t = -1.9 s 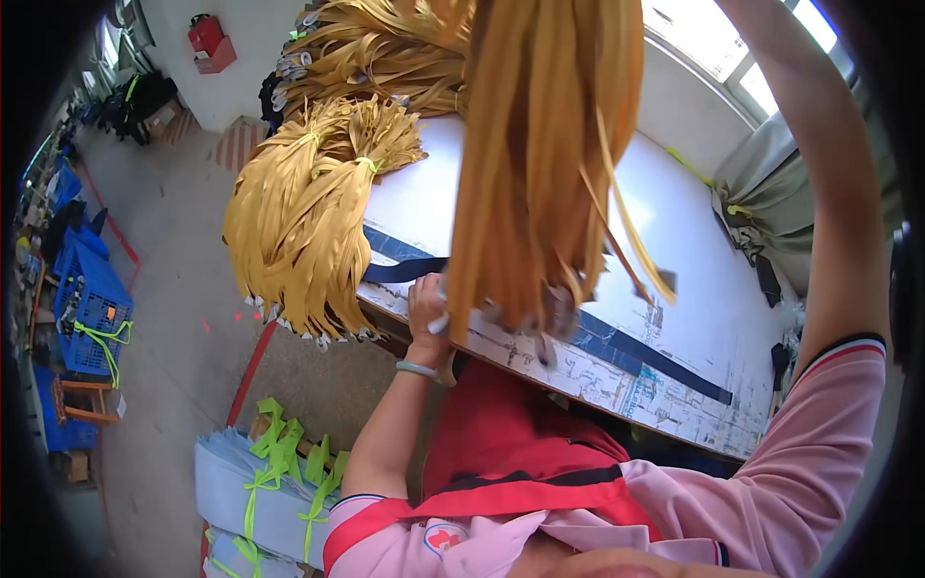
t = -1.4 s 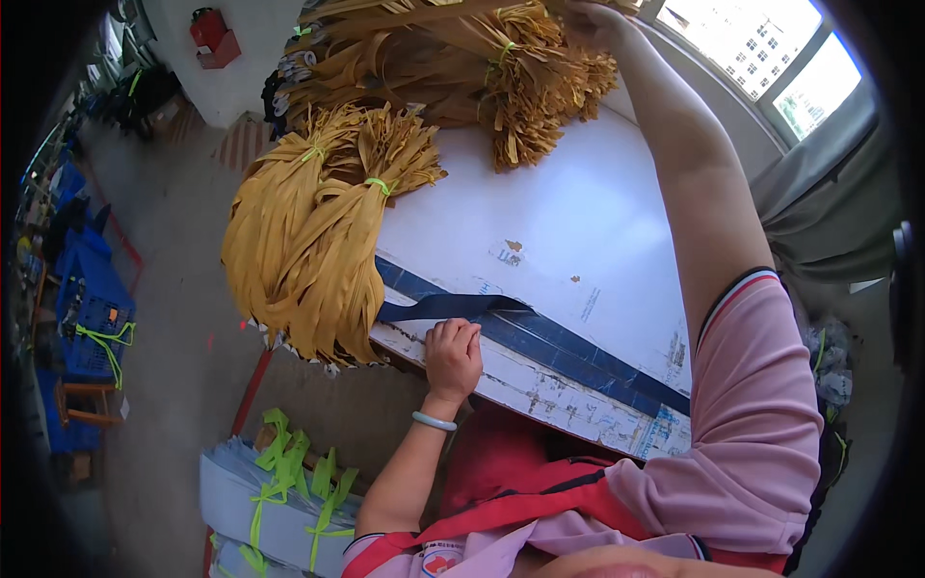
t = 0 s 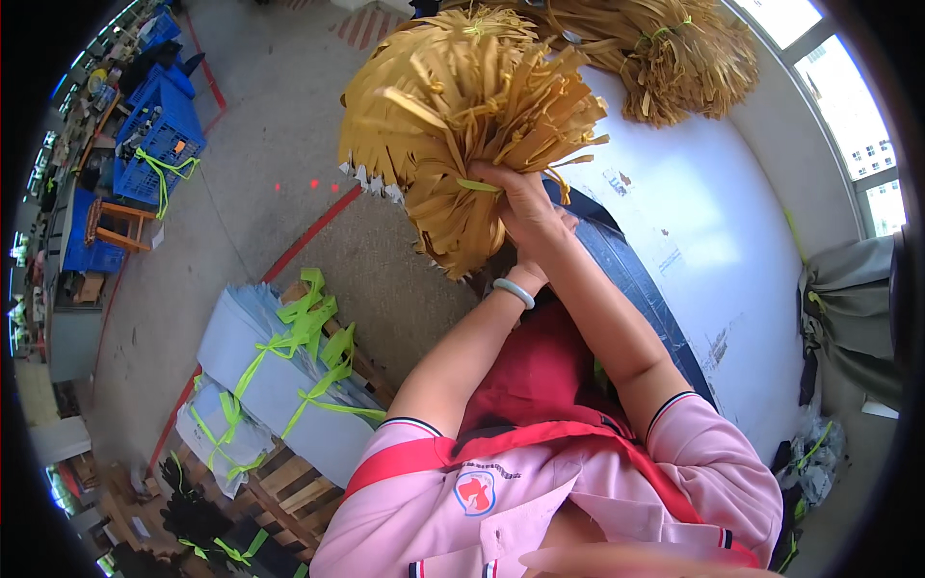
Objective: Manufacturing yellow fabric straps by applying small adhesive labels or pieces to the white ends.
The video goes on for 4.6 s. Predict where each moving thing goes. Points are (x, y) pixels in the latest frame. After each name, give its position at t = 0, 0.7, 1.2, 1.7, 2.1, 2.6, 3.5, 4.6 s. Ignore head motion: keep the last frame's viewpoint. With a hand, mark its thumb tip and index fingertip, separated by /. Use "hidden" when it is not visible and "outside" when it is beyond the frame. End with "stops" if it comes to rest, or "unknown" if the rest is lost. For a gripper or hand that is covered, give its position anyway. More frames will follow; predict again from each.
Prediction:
tied bundle of yellow straps with white ends: (477, 166) (732, 334) (783, 303) (732, 354) (683, 319) (678, 320) (678, 320) (688, 319)
left hand: (574, 229)/(573, 222) (554, 420)/(565, 413) (626, 323)/(656, 254) (630, 354)/(630, 364) (622, 352)/(627, 360) (581, 391)/(578, 389) (599, 418)/(607, 410) (656, 366)/(663, 353)

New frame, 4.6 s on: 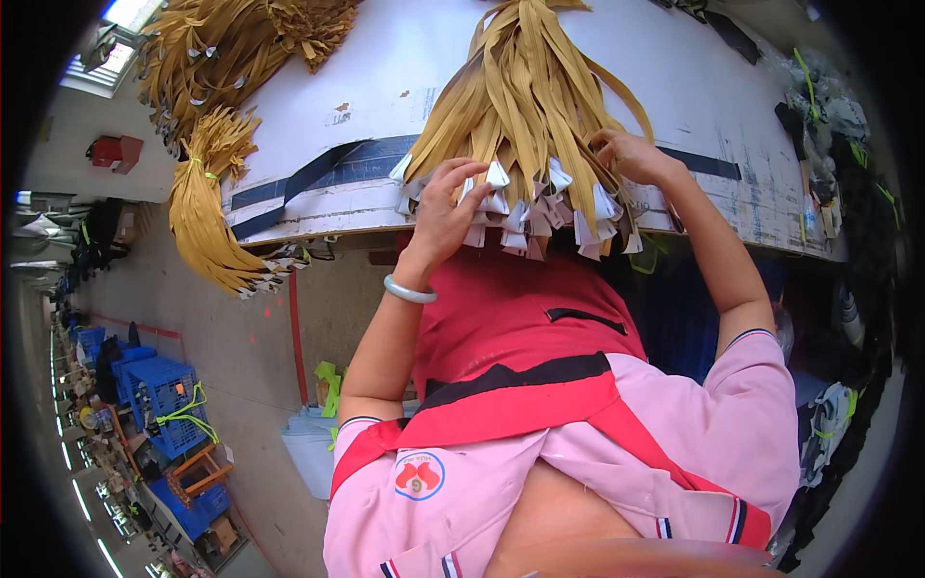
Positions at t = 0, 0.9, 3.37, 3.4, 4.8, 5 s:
tied bundle of yellow straps with white ends: (523, 113) (526, 112) (555, 101) (561, 93) (540, 137) (516, 138)
left hand: (487, 187)/(485, 171) (368, 164)/(376, 165) (560, 156)/(566, 126) (563, 171)/(569, 141) (549, 278)/(550, 258) (505, 301)/(509, 296)
right hand: (615, 161)/(604, 166) (528, 1)/(545, 13) unknown

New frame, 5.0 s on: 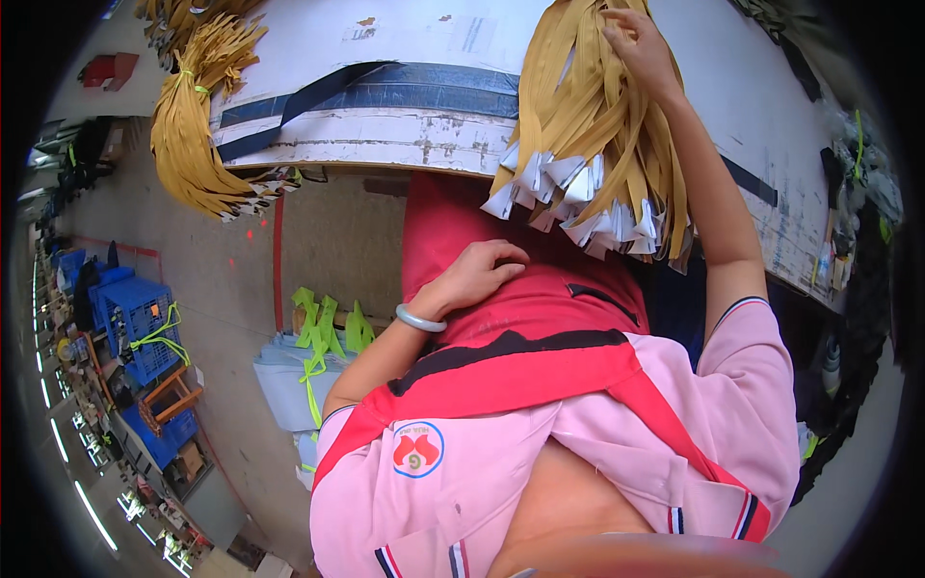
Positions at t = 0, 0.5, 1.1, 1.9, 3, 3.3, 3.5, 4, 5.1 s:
tied bundle of yellow straps with white ends: (593, 108) (593, 108) (594, 107) (595, 91) (627, 127) (636, 132) (616, 136) (610, 134) (608, 136)
left hand: (519, 268)/(523, 262) (532, 237)/(538, 230) (535, 155)/(538, 142) (553, 160)/(553, 146) (525, 152)/(534, 139) (537, 155)/(533, 154) (349, 96)/(354, 103) (488, 179)/(484, 175) (495, 192)/(491, 183)
right hand: (604, 31)/(605, 10) (547, 182)/(551, 169) (552, 161)/(558, 154) (559, 136)/(559, 140) (561, 133)/(552, 134) (580, 127)/(578, 144) (698, 119)/(694, 141) (560, 164)/(573, 157) (504, 190)/(506, 175)

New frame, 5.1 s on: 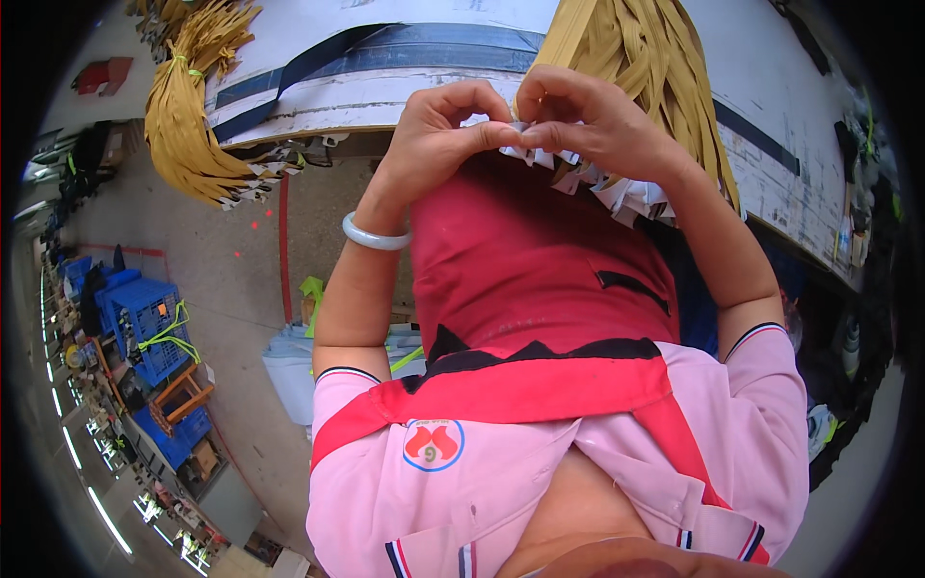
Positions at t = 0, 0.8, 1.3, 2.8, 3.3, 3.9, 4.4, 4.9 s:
left hand: (515, 138)/(510, 129) (513, 112)/(501, 108) (519, 119)/(522, 107) (519, 117)/(523, 107) (534, 104)/(527, 87) (522, 86)/(519, 68) (517, 102)/(518, 105) (506, 105)/(506, 110)
right hand: (525, 137)/(526, 122) (527, 119)/(535, 120) (538, 96)/(535, 96) (540, 107)/(541, 93) (547, 93)/(553, 86) (542, 87)/(549, 77) (549, 93)/(554, 104) (557, 88)/(564, 103)

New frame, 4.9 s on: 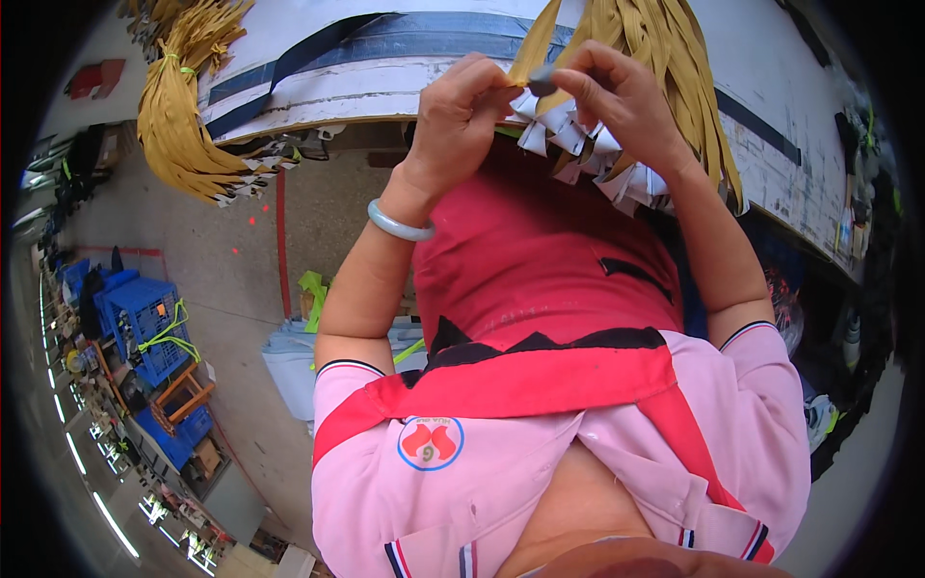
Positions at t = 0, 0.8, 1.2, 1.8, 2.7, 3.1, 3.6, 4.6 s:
tied bundle of yellow straps with white ends: (643, 65) (640, 74) (635, 70) (648, 48) (640, 36) (649, 49) (645, 57) (632, 67)
left hand: (506, 93)/(506, 98) (465, 75)/(462, 73) (511, 112)/(536, 104) (562, 70)/(557, 63) (560, 71)/(553, 59) (542, 63)/(542, 29) (533, 71)/(541, 68) (485, 111)/(494, 117)
right hand: (559, 76)/(566, 91) (603, 85)/(608, 106) (587, 98)/(592, 114) (578, 63)/(580, 59) (574, 71)/(585, 72) (561, 54)/(567, 53) (572, 61)/(579, 80) (531, 128)/(529, 116)

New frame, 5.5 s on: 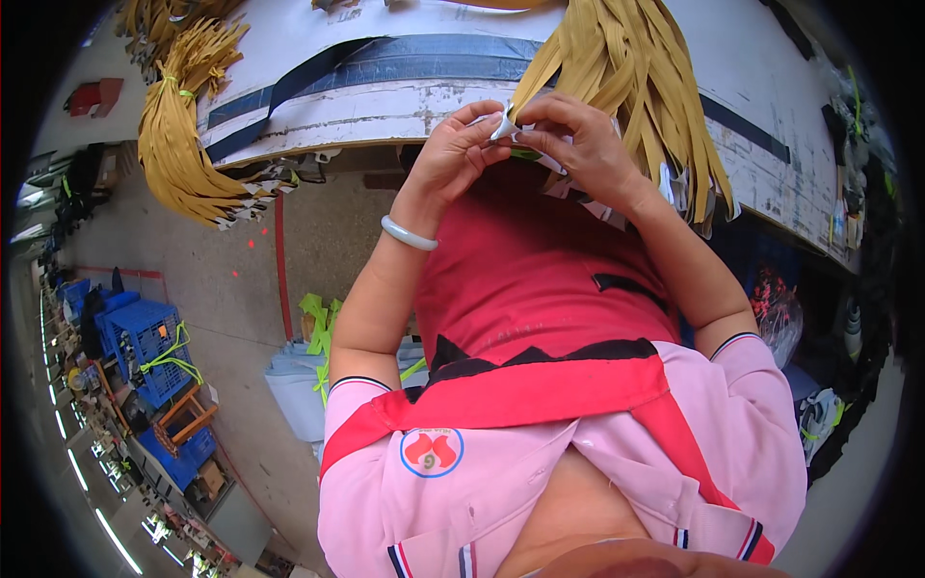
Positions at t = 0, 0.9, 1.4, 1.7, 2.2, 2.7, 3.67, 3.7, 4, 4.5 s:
tied bundle of yellow straps with white ends: (622, 79) (625, 73) (624, 77) (623, 77) (616, 76) (620, 65) (635, 74) (640, 75) (659, 73) (645, 73)
left hand: (491, 116)/(501, 108) (531, 98)/(522, 95) (516, 92)/(511, 88) (515, 103)/(510, 97) (355, 72)/(349, 65) (414, 36)/(436, 16) (524, 113)/(528, 100) (527, 108)/(531, 95) (561, 109)/(562, 98) (550, 111)/(548, 98)
right hand: (526, 133)/(525, 122) (542, 91)/(550, 93) (536, 81)/(545, 75) (535, 77)/(538, 94) (603, 84)/(611, 106) (571, 127)/(583, 132) (611, 141)/(613, 131) (612, 143)/(614, 132) (569, 129)/(573, 114) (562, 126)/(571, 114)

